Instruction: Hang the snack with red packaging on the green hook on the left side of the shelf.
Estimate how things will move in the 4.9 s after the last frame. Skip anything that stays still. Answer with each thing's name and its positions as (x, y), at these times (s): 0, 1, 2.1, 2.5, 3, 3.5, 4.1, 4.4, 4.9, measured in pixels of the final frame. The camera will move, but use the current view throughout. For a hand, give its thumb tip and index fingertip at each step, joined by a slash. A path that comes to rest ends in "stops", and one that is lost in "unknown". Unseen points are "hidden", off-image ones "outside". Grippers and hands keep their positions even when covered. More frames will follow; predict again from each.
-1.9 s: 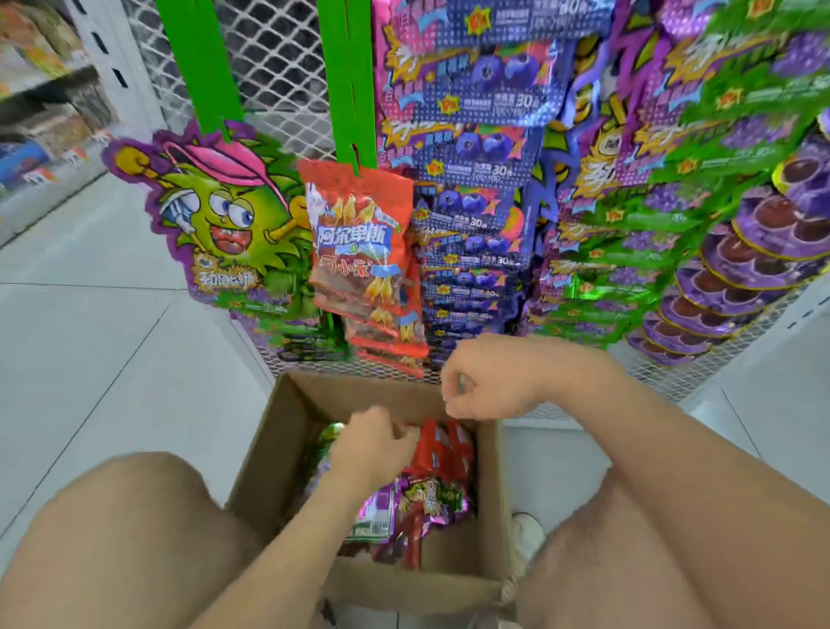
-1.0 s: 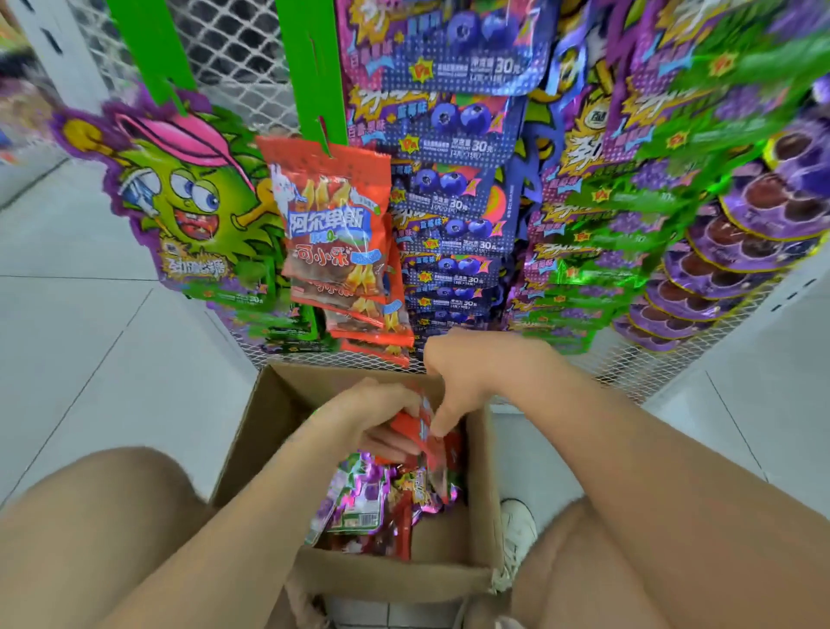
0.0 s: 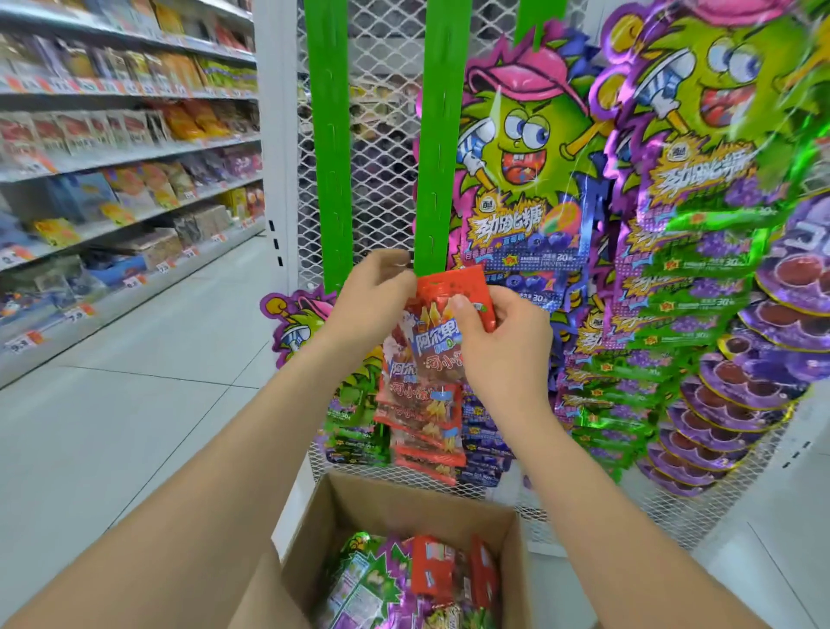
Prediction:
red candy packet: (445, 327) (433, 339) (420, 346) (425, 349) (431, 384) stops
red candy packet: (433, 568) (433, 568) (433, 568) (433, 568) (433, 568) (442, 560) (428, 527) (418, 520) (441, 306)
left hand: (410, 284)/(416, 261) (419, 280)/(426, 306) (401, 295)/(407, 299) (412, 297)/(412, 292) (445, 538)/(418, 550) (434, 582)/(426, 591) (440, 513)/(441, 519) (405, 448)/(404, 454) (408, 237)/(413, 235)
right hand: (458, 296)/(461, 320) (456, 295)/(468, 341) (433, 318)/(457, 353) (444, 323)/(463, 336) (472, 536)/(486, 530) (488, 512)/(494, 504) (436, 548)/(460, 527) (436, 493)/(436, 500) (457, 273)/(466, 268)

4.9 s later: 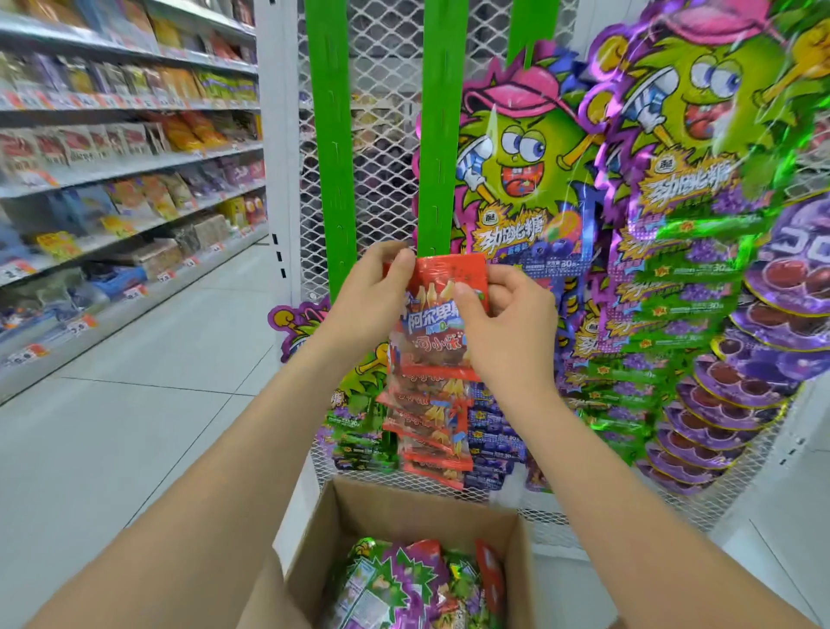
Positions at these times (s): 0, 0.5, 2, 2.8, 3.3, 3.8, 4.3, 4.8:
red candy packet: (441, 315) (439, 304) (440, 328) (442, 324) (435, 341) stops
red candy packet: (490, 577) (490, 577) (490, 577) (490, 577) (490, 577) (493, 567) (458, 524) (451, 494)
left hand: (408, 249)/(413, 246) (431, 240)/(437, 262) (432, 274)/(433, 282) (421, 276)/(419, 266) (453, 540)/(434, 556) (496, 591)/(482, 603) (466, 508)/(470, 514) (430, 438)/(435, 447)
right hand: (456, 283)/(465, 278) (466, 250)/(465, 277) (477, 283)/(478, 302) (477, 298)/(497, 291) (492, 499)/(490, 501) (503, 486)/(505, 488) (474, 564)/(494, 513) (459, 482)/(458, 476)

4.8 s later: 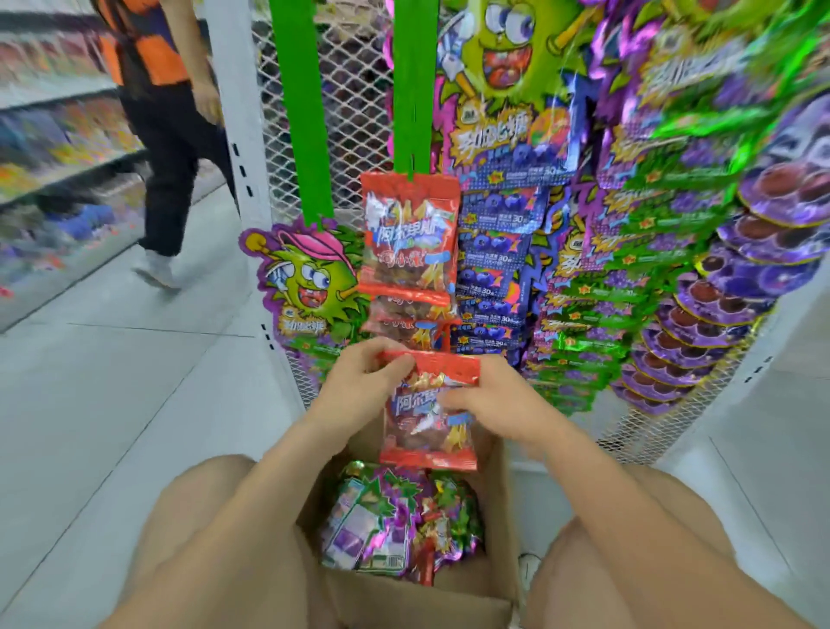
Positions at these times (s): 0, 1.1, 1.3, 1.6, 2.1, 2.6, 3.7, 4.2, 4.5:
red candy packet: (431, 410) (423, 155) (418, 172) (418, 163) (418, 154) (418, 184) (416, 194) (421, 200) (421, 200)
left hand: (410, 359)/(414, 367) (403, 83)/(418, 113) (404, 86)/(421, 115) (398, 72)/(429, 116) (403, 84)/(420, 105) (405, 108)/(409, 133) (385, 175)/(375, 136) (371, 486)/(362, 482) (405, 536)/(358, 504)
right hand: (439, 399)/(437, 394) (439, 103)/(483, 89) (445, 122)/(477, 113) (438, 104)/(472, 95) (432, 74)/(449, 99) (429, 117)/(454, 128) (450, 208)/(462, 183) (439, 449)/(442, 447) (426, 438)/(434, 437)

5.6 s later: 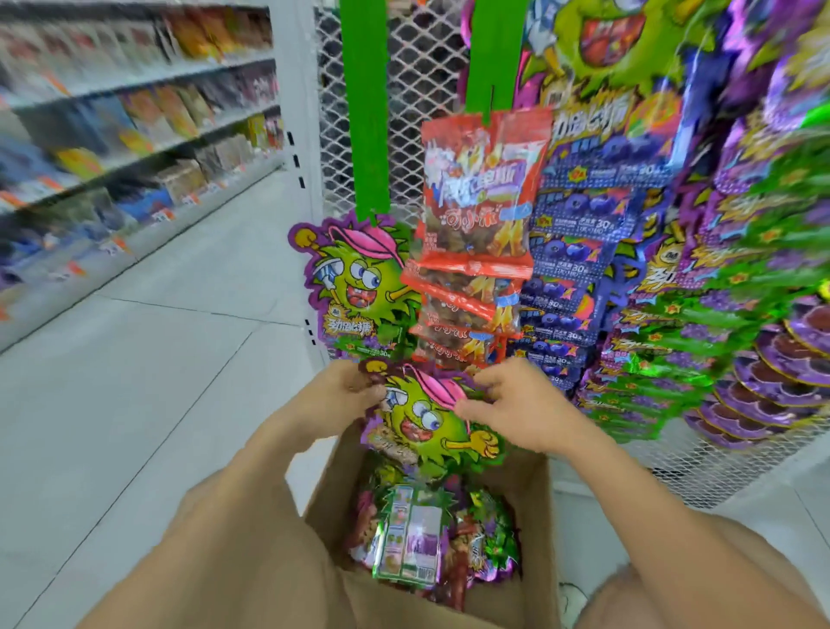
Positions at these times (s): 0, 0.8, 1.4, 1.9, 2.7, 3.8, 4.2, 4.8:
green cartoon candy packet: (428, 420) (389, 243) (371, 254) (360, 263) (350, 270) stops
green cartoon candy packet: (411, 532) (411, 532) (411, 532) (411, 532) (411, 532) (436, 502) (439, 497) (398, 401)
left hand: (387, 391)/(393, 392) (357, 151)/(361, 191) (346, 159)/(359, 185) (339, 166)/(350, 202) (374, 378)/(380, 365) (441, 517)/(423, 508) (446, 517)/(434, 496) (366, 334)/(370, 349)
right hand: (453, 405)/(478, 410) (387, 167)/(404, 153) (384, 164)/(391, 160) (373, 171)/(384, 174) (421, 421)/(419, 423) (469, 454)/(478, 458) (453, 459)/(460, 463) (415, 381)/(420, 375)

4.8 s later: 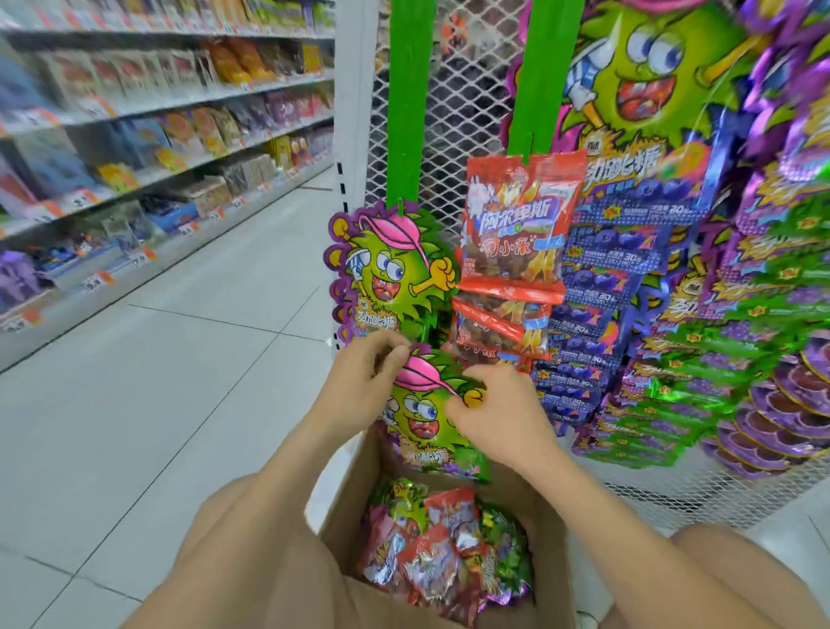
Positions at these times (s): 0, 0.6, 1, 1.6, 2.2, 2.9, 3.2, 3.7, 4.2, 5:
green cartoon candy packet: (428, 415) (406, 239) (399, 213) (389, 248) (430, 231) stops
red candy packet: (431, 565) (431, 565) (431, 565) (431, 565) (431, 565) (442, 567) (455, 565) (470, 493) (523, 279) (563, 110)
left hand: (403, 350)/(407, 364) (390, 152)/(404, 150) (390, 127)/(409, 161) (393, 174)/(391, 175) (409, 335)/(411, 323) (427, 571)/(415, 527) (446, 554)/(437, 547) (468, 472)/(459, 460) (511, 222)/(506, 224) (560, 63)/(547, 75)
right hand: (448, 396)/(454, 391) (423, 180)/(435, 168) (428, 122)/(427, 154) (430, 182)/(436, 214) (459, 398)/(454, 407) (504, 537)/(505, 538) (497, 535)/(491, 538) (484, 479)/(510, 481) (533, 233)/(528, 241) (582, 48)/(607, 38)

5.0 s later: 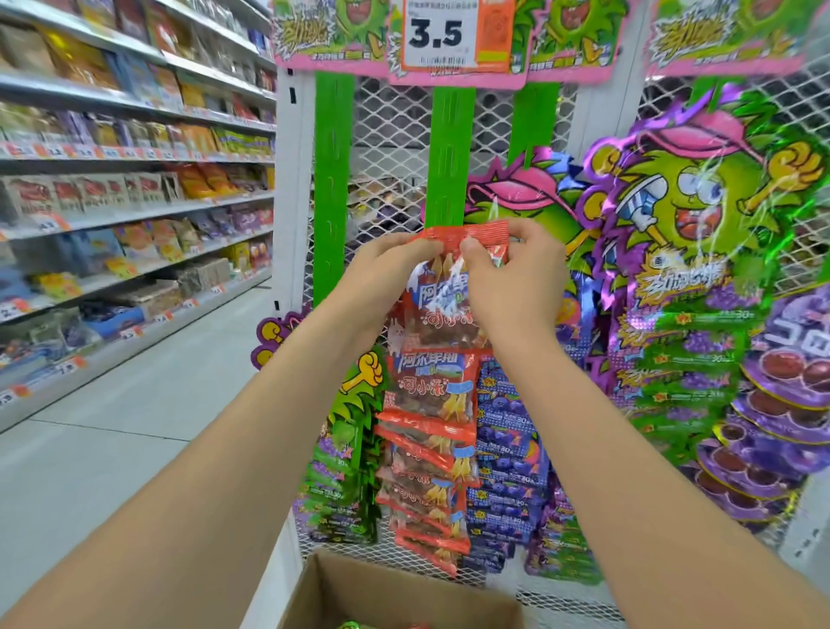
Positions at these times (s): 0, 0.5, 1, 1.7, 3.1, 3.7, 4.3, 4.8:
red candy packet: (450, 288) (443, 307) (438, 327) (448, 290) (441, 310) stops
green cartoon candy packet: outside outside outside outside outside outside outside (386, 617)
left hand: (448, 247)/(443, 250) (430, 256)/(445, 266) (430, 262)/(437, 280) (440, 230)/(450, 247) (398, 475)/(397, 469) outside outside (356, 595)/(341, 600)
right hand: (465, 236)/(481, 232) (460, 255)/(465, 249) (454, 276)/(467, 256) (467, 228)/(473, 214) (432, 580)/(420, 580) outside (450, 622)/(459, 600) outside

